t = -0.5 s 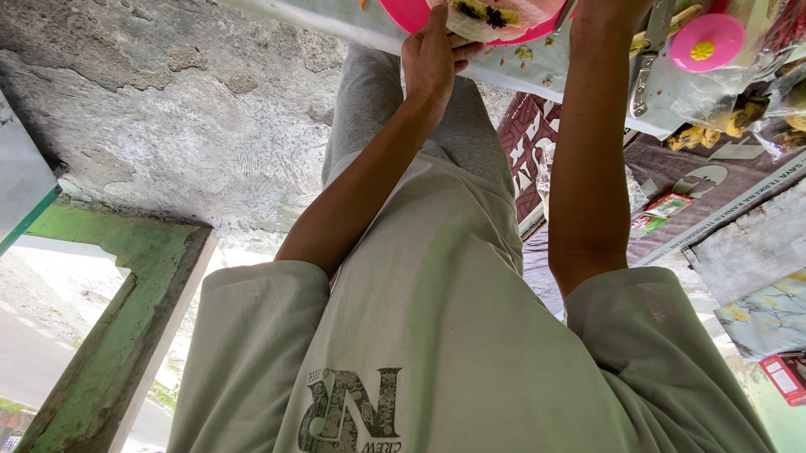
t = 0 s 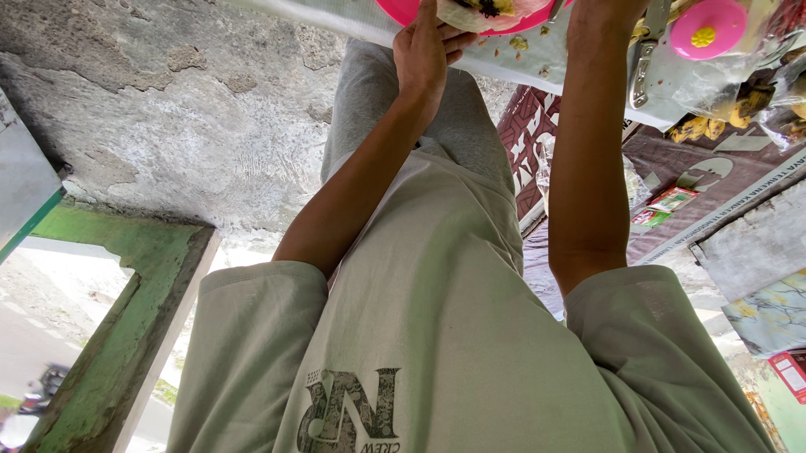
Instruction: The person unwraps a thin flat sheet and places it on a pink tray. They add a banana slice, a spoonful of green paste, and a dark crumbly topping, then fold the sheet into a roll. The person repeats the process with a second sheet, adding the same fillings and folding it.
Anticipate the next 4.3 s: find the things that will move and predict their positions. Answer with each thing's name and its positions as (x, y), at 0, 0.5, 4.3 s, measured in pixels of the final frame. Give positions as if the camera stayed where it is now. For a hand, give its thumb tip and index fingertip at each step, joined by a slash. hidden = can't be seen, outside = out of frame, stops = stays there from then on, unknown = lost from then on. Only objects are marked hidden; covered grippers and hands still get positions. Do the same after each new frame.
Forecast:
left hand: outside/(462, 5) outside outside

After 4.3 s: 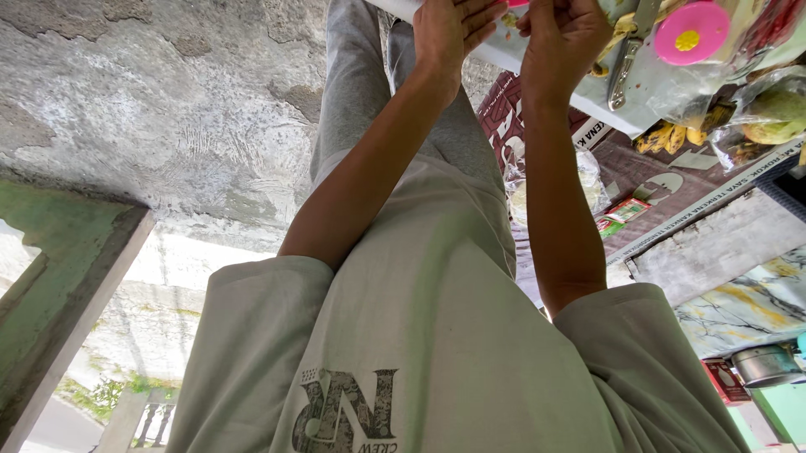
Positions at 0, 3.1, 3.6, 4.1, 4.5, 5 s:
thin round wrapper sheet: hidden (491, 31) (491, 27) (487, 35) (462, 37) hidden
left hand: outside (442, 27)/(485, 49) (441, 23)/(482, 43) (434, 12)/(466, 39) (401, 4)/(451, 32) outside/(453, 11)

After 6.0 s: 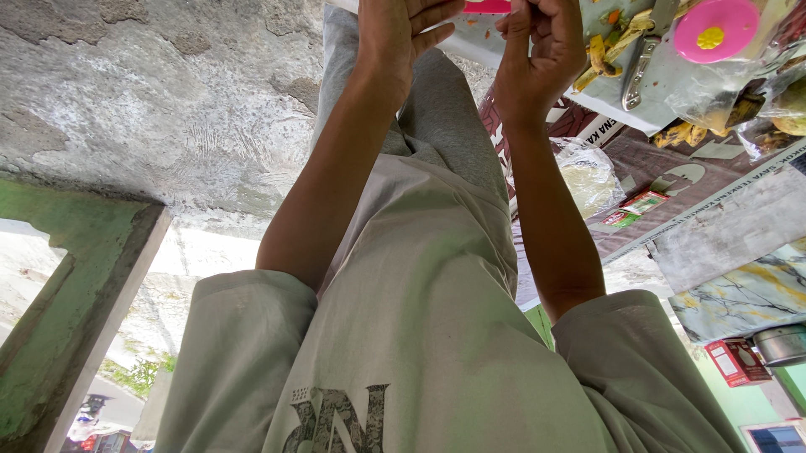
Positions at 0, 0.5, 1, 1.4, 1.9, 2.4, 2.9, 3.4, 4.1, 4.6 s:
right hand: (518, 2)/(517, 2) (531, 24)/(533, 12) (517, 8)/(517, 4) outside (498, 1)/outside outside/(491, 14) outside/(509, 18) outside/(513, 25) outside/(527, 23) outside/(527, 21)

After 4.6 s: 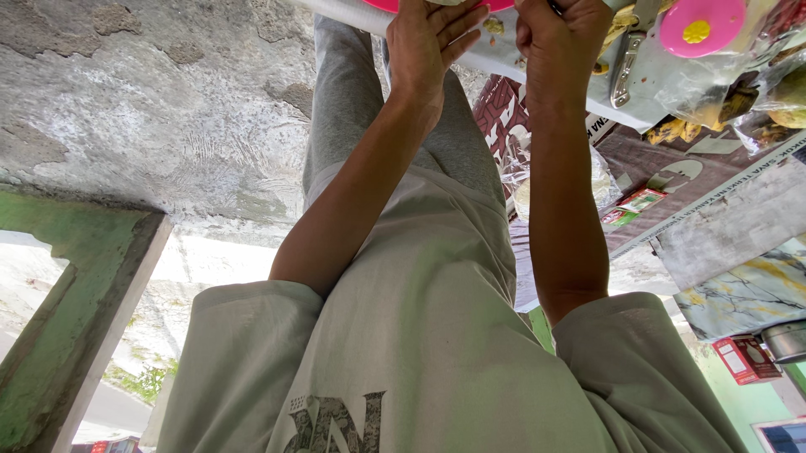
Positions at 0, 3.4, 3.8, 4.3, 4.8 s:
thin round wrapper sheet: (448, 3) outside outside hidden hidden
right hand: outside/(521, 17) outside outside outside outside

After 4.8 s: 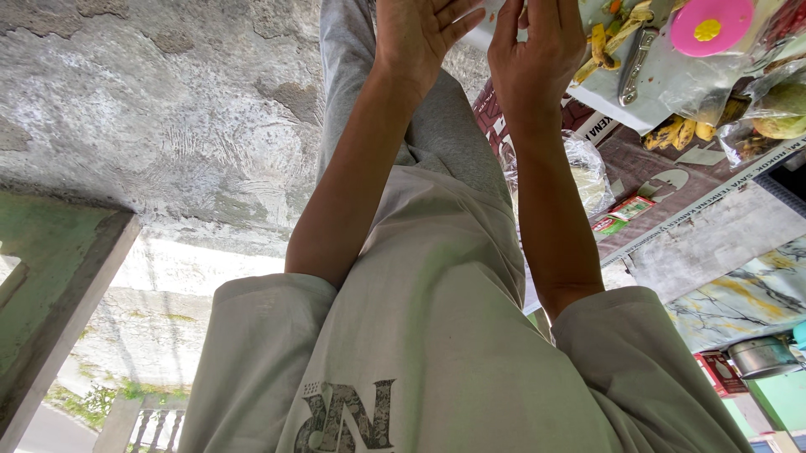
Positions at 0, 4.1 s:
right hand: outside outside/(452, 23)

